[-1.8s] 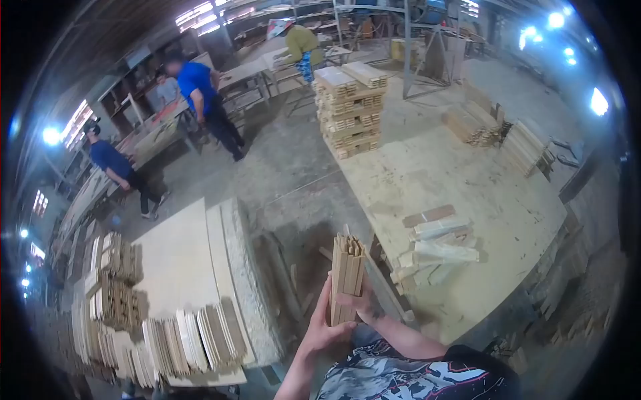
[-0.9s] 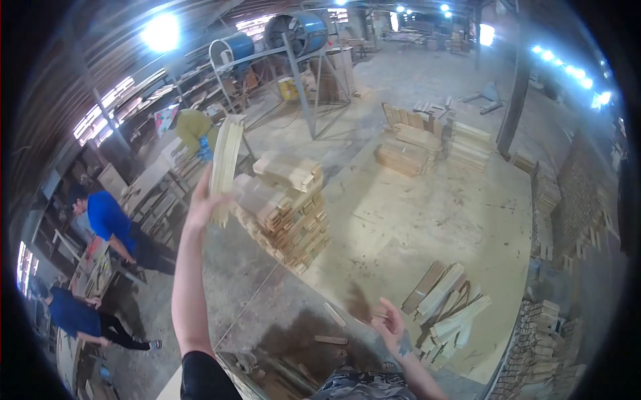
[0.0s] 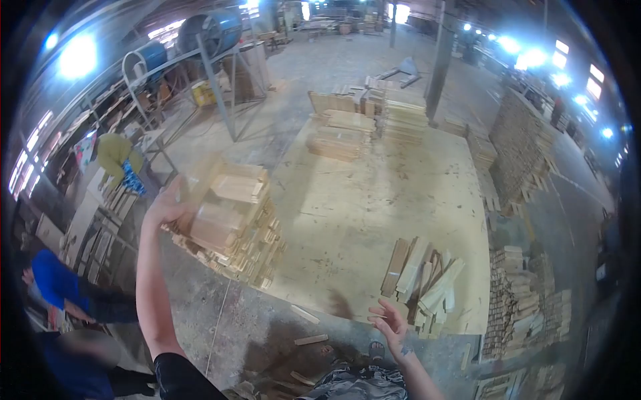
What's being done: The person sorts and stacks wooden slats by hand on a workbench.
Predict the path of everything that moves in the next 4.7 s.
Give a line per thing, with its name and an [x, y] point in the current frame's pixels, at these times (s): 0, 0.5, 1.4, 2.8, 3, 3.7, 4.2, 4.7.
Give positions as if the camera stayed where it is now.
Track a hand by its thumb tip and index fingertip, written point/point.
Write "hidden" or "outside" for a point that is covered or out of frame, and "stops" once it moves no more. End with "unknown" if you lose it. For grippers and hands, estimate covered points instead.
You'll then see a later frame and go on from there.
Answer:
bundle of pale wooden slats: hidden hidden hidden [417, 120] [417, 120] [412, 113] [412, 117] [443, 139]
left hand: [194, 209]/[178, 174] [314, 274]/[311, 267] [513, 303]/[509, 297] [473, 176]/[466, 176] [465, 185]/[460, 187] [424, 121]/[412, 132] [418, 123]/[410, 136] [450, 155]/[445, 159]
right hand: [377, 322]/[382, 301] [421, 374]/[420, 376] [510, 322]/[505, 322] [486, 165]/[481, 168] [459, 147]/[453, 148] [423, 139]/[419, 136] [425, 144]/[419, 137] [458, 158]/[451, 153]

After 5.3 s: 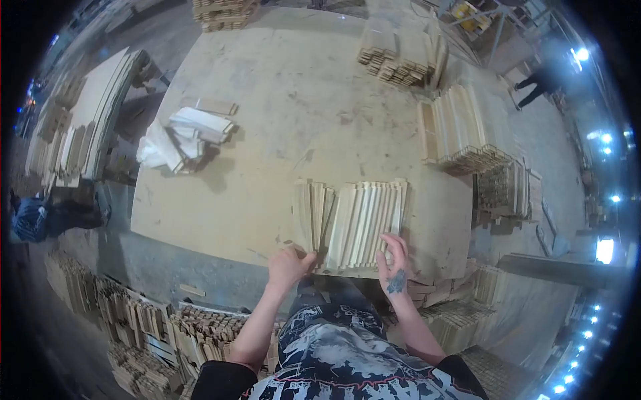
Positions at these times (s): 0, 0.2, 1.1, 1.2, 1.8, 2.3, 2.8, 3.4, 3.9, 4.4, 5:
bundle of pale wooden slats: [359, 224] [362, 225] [383, 224] [384, 226] [386, 227] [384, 228] [385, 229] [391, 228] [398, 224] stops
flat wooden slat: hidden [270, 216] [251, 218] stops
flat wooden slat: hidden hidden hidden hidden [272, 213] [282, 224] stops
flat wooden slat: hidden [307, 215] [310, 214] [308, 213] [306, 228] [308, 221] [316, 221] [280, 223] [302, 233] stops
left hand: [315, 253]/[297, 259] [289, 249]/[272, 253] [299, 244]/[287, 226] [299, 243]/[286, 226] [259, 230]/[256, 217] [306, 243]/[296, 223] [305, 236]/[302, 227] [303, 227]/[292, 207] [310, 239]/[312, 222] [356, 250]/[362, 229] [353, 246]/[356, 223]
right hand: [381, 252]/[385, 236] [343, 247]/[342, 231] [349, 245]/[346, 222] [350, 248]/[349, 224] [357, 265]/[368, 243] [356, 267]/[365, 245] [350, 269]/[359, 248] [342, 269]/[347, 251] [356, 258]/[367, 240] [364, 260]/[372, 242] [359, 266]/[363, 249]

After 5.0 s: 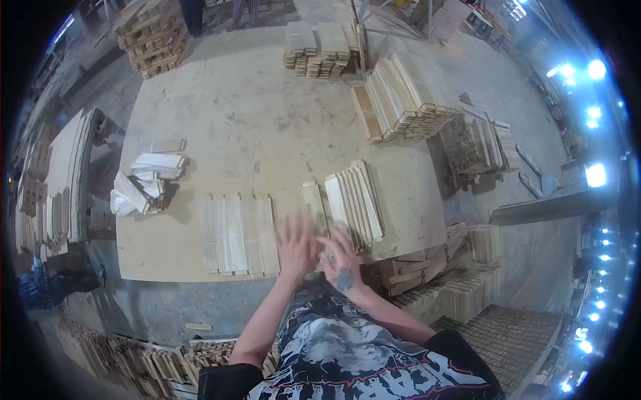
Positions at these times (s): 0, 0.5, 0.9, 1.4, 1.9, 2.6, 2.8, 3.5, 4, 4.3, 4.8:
bundle of pale wooden slats: [352, 206] [355, 205] [356, 205] [360, 206] [361, 201] [364, 201] [364, 201] [362, 197] [365, 198] [285, 234] [284, 232]
left hand: [315, 239]/[310, 216] [295, 255]/[294, 236] [339, 239]/[336, 218] [314, 242]/[311, 221] [325, 252]/[320, 228] [336, 241]/[335, 217] [323, 243]/[323, 219] [346, 242]/[341, 221] [345, 237]/[338, 213] [357, 238]/[349, 214] [370, 244]/[364, 217]
right hand: [323, 256]/[322, 239] [331, 249]/[336, 227] [339, 249]/[341, 227] [330, 254]/[330, 233] [343, 247]/[349, 224] [353, 246]/[355, 225] [352, 243]/[352, 221] [361, 235]/[363, 213] [349, 252]/[352, 235] [369, 233]/[378, 211] [365, 261]/[367, 250]

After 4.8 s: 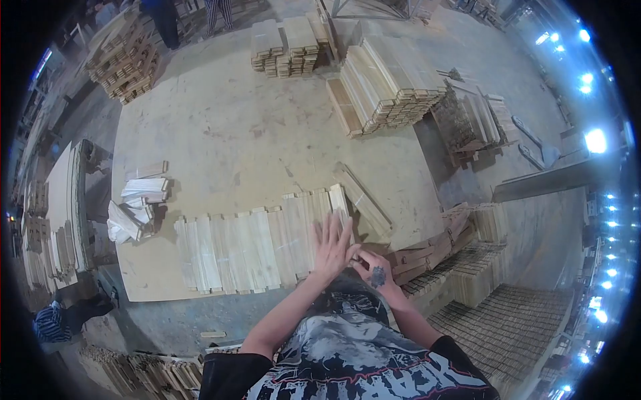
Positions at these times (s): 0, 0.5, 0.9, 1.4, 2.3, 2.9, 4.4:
bundle of pale wooden slats: [268, 244] [271, 243] [273, 241] [276, 243] [278, 242] [281, 252] [279, 252]
flat wooden slat: [185, 254] [185, 254] [185, 254] [186, 256] [184, 260] [186, 273] [171, 277]
flat wooden slat: hidden hidden [394, 196] [394, 202] [373, 212] [380, 217] [379, 218]
left hand: [358, 246]/[348, 219] [364, 241]/[356, 218] [333, 243]/[321, 220] [185, 267]/[173, 266] [185, 264]/[179, 263] [194, 280]/[189, 277] [178, 301]/[183, 302]
right hand: [355, 263]/[356, 251] [373, 225]/[380, 204] [380, 221]/[393, 199] [364, 248]/[375, 227] [377, 236]/[386, 221] [384, 236]/[389, 225] [320, 298]/[318, 291]

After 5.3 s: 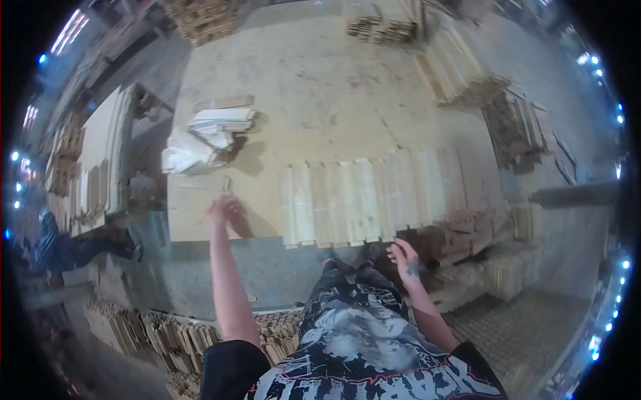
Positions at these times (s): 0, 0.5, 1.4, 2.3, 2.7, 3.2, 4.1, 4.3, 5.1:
bundle of pale wooden slats: [366, 197] [367, 199] [366, 200] [334, 207] [334, 207] [333, 208] [326, 210] [326, 209] [334, 209]
left hand: [217, 198]/[226, 198] [282, 234]/[279, 229] [283, 241]/[278, 229] [275, 246]/[269, 235] stops
right hand: [394, 246]/[393, 240] [393, 240]/[393, 235] [403, 230]/[400, 231] [392, 236]/[388, 236] [390, 231]/[388, 232] [418, 223]/[412, 228] [431, 216]/[428, 221] [428, 228]/[425, 227] [391, 242]/[399, 235]

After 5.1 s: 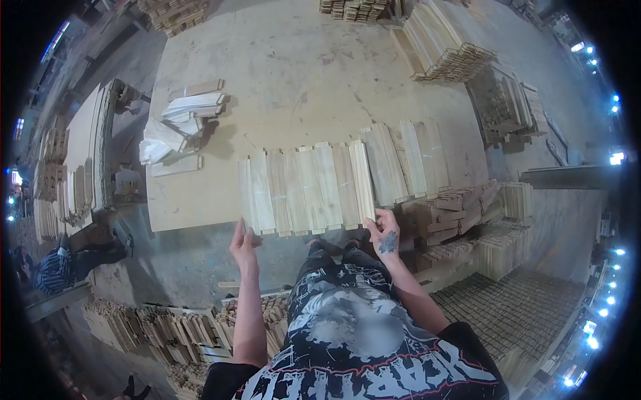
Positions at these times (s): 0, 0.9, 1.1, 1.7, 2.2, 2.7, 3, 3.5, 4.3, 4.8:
bundle of pale wooden slats: [307, 189] [305, 189] [302, 190] [304, 186] [306, 180] [302, 212] [230, 254] [119, 295] [80, 212] [83, 183]
left hand: [250, 230]/[241, 218] [271, 223]/[273, 227] [275, 221]/[277, 222] [304, 227]/[291, 221] [326, 220]/[289, 198] [330, 249]/[285, 228] [264, 295]/[218, 265] [129, 331]/[128, 298] [75, 235]/[91, 217] [76, 210]/[83, 171]
right hand: [367, 221]/[375, 213] [346, 221]/[348, 223] [336, 220]/[336, 220] [316, 228]/[327, 224] [340, 205]/[328, 219] [312, 210]/[295, 217] [234, 265]/[223, 243] [128, 330]/[105, 291] [72, 237]/[71, 211] [78, 188]/[93, 169]

